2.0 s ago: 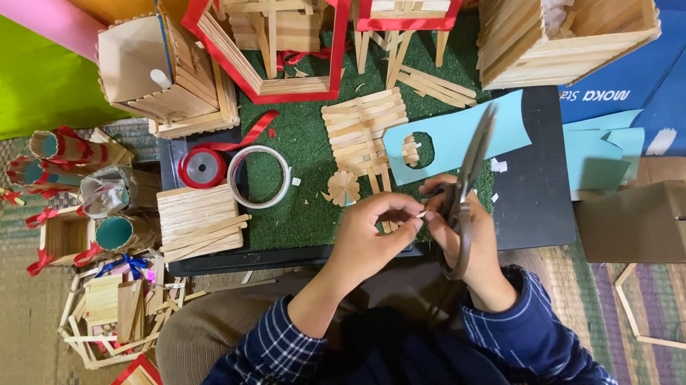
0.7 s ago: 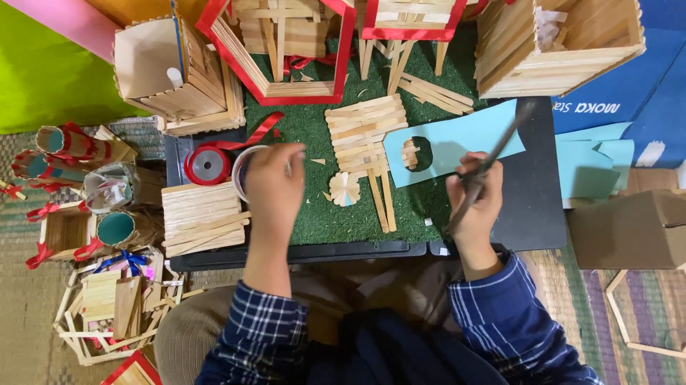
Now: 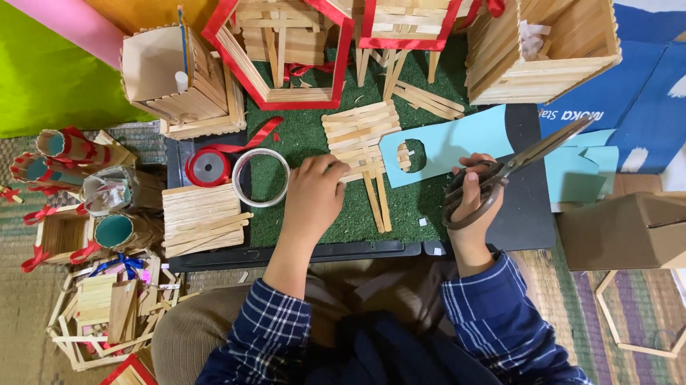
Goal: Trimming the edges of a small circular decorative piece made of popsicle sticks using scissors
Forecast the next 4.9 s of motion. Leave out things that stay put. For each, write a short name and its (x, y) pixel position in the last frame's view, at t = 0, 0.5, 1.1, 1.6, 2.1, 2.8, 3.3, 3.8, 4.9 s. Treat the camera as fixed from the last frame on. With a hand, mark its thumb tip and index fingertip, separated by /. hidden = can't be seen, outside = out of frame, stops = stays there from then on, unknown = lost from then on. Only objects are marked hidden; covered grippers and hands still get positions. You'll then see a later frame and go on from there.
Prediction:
large metal scissors: (502, 171) (502, 173) (502, 175) (501, 173) (449, 196) (416, 212) (417, 216) (418, 218) (413, 230)
short popsicle stick piece: hidden hidden hidden hidden hidden (384, 178) (382, 181) (382, 184) (395, 192)
left hand: (341, 186)/(346, 169) (390, 203)/(391, 193) (340, 147)/(349, 126) (342, 118)/(343, 113) (339, 163)/(344, 158) (374, 184)/(383, 176) (375, 187)/(385, 178) (380, 188)/(388, 180) (394, 200)/(398, 189)
right hand: (475, 165)/(473, 158) (477, 166)/(472, 162) (476, 169)/(481, 158) (472, 169)/(477, 158) (423, 199)/(442, 186) (420, 258)/(406, 222) (424, 263)/(405, 229) (425, 268)/(413, 237) (422, 289)/(391, 237)

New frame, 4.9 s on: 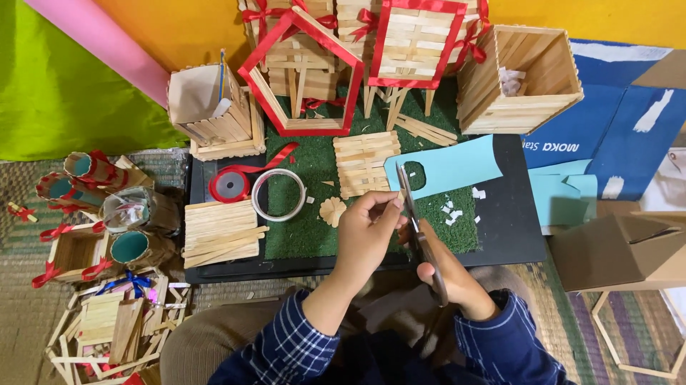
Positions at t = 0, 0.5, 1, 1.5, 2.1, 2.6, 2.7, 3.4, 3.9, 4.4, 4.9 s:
short popsicle stick piece: (399, 199) (398, 200) (392, 201) (384, 196) (377, 189) (376, 190) (378, 192) (383, 194) (382, 192) (399, 196) (397, 180)
left hand: (398, 205)/(401, 197) (393, 205)/(400, 197) (389, 201)/(395, 191) (383, 189)/(374, 186) (376, 188)/(372, 187) (370, 187)/(363, 188) (373, 189)/(366, 191) (378, 190)/(372, 192) (376, 189)/(372, 191) (402, 221)/(396, 199) (398, 205)/(396, 187)
right hand: (426, 273)/(396, 239) (427, 283)/(404, 250) (437, 284)/(405, 251) (428, 290)/(402, 256) (432, 276)/(399, 252) (443, 262)/(391, 234) (444, 260)/(390, 233) (444, 265)/(397, 229) (439, 264)/(395, 243) (449, 256)/(403, 217) (442, 255)/(401, 235)

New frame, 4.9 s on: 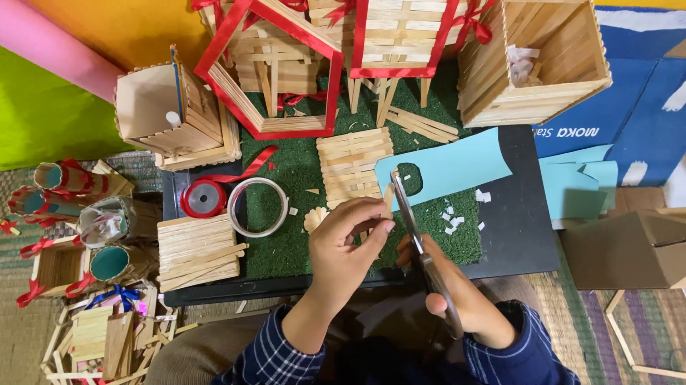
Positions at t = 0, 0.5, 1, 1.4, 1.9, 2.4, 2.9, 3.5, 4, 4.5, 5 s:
large metal scissors: (421, 250) (418, 251) (416, 253) (416, 253) (416, 253) (415, 250) (412, 241) (412, 238) (411, 240) (405, 246) (401, 244)
short popsicle stick piece: (388, 199) (394, 212) (388, 211) (389, 211) (389, 211) (387, 209) (382, 197) (380, 197) (367, 196) hidden hidden
left hand: (390, 228)/(386, 209) (399, 232)/(390, 200) (394, 228)/(386, 198) (395, 229)/(388, 202) (395, 231)/(387, 203) (393, 228)/(387, 198) (388, 214)/(382, 191) (386, 214)/(378, 191) (374, 208)/(369, 184) (328, 196)/(336, 185) (356, 201)/(356, 198)
right hand: (441, 300)/(396, 255) (437, 300)/(393, 249) (429, 300)/(390, 251) (435, 305)/(391, 252) (438, 306)/(396, 267) (435, 300)/(398, 271) (432, 265)/(402, 273) (426, 251)/(406, 271) (446, 269)/(400, 273) (413, 289)/(403, 265) (390, 299)/(419, 250)

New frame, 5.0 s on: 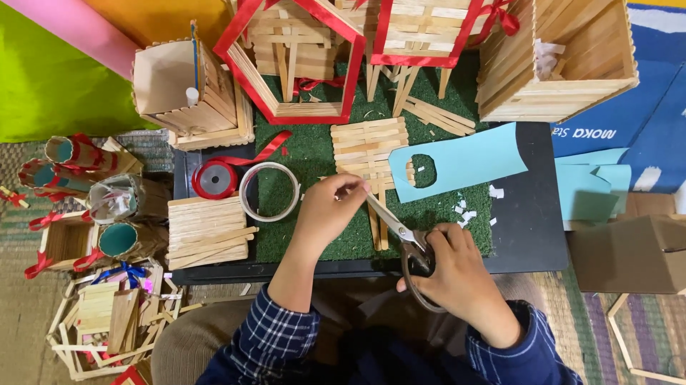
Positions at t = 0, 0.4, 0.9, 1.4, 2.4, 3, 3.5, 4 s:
large metal scissors: (407, 237) (428, 217) (441, 192) stops
round wooden flower ornament: (328, 210) (328, 210) (328, 210) (349, 211) (391, 213) (411, 220) (416, 222) (417, 219)
left hand: (367, 190)/(366, 188) (322, 160)/(332, 162) (386, 211)/(402, 202) (371, 219)/(376, 202) (379, 208)/(389, 197) (401, 215)/(415, 204) (404, 215)/(420, 207) (409, 214)/(418, 203)
right hand: (395, 290)/(427, 244) (418, 254)/(451, 227) (441, 214)/(454, 199) (401, 232)/(392, 223) (434, 224)/(432, 218) (431, 221)/(427, 215) (436, 224)/(429, 217) (438, 228)/(428, 215)

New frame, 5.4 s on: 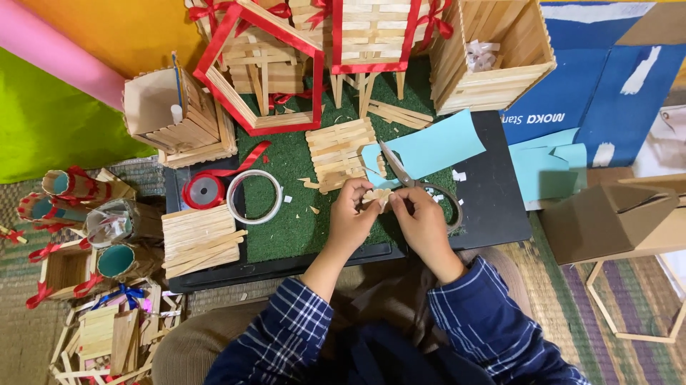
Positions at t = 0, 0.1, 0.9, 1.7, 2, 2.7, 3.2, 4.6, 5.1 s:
large metal scissors: (412, 185) (412, 185) (412, 185) (412, 185) (412, 185) (417, 191) (426, 191) (391, 240) (390, 250)
round wooden flower ornament: (377, 199) (378, 199) (382, 201) (383, 204) (382, 204) (376, 192) (352, 189) (318, 194) (335, 197)
left hand: (381, 202)/(373, 188) (381, 202)/(374, 186) (382, 208)/(380, 191) (376, 209)/(375, 187) (378, 208)/(374, 185) (375, 195)/(371, 181) (350, 191)/(344, 176) (324, 199)/(308, 167) (354, 213)/(326, 171)
right hand: (394, 198)/(393, 202) (395, 199)/(394, 203) (402, 202)/(394, 210) (403, 206)/(399, 207) (403, 206)/(398, 207) (417, 221)/(446, 203) (419, 219)/(435, 207) (418, 296)/(377, 264) (406, 297)/(364, 245)

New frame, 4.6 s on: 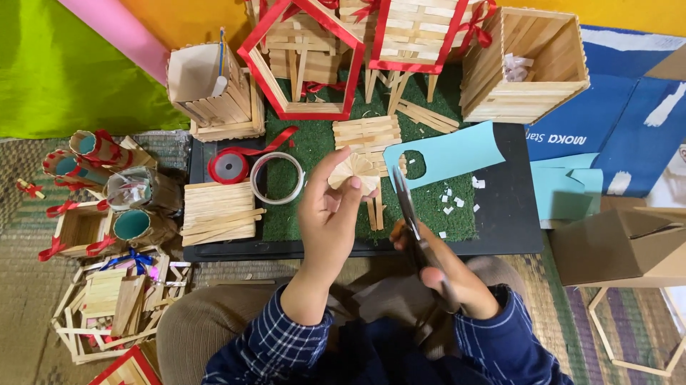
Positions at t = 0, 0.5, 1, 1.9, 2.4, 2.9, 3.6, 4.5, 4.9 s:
round wooden flower ornament: (355, 174) (370, 180) (382, 184) (384, 181) (395, 182) (398, 181) (395, 181) (392, 175) (393, 174)
left hand: (360, 181)/(350, 148) (386, 198)/(366, 154) (393, 206)/(366, 163) (385, 199)/(373, 162) (392, 200)/(383, 169) (391, 205)/(372, 157) (387, 206)/(359, 154) (391, 199)/(372, 164) (395, 198)/(373, 170)
right hand: (440, 282)/(397, 253) (431, 280)/(385, 233) (436, 279)/(388, 232) (443, 281)/(388, 238) (440, 281)/(389, 242) (436, 281)/(392, 243) (433, 287)/(390, 248) (442, 272)/(388, 238) (433, 272)/(392, 236)

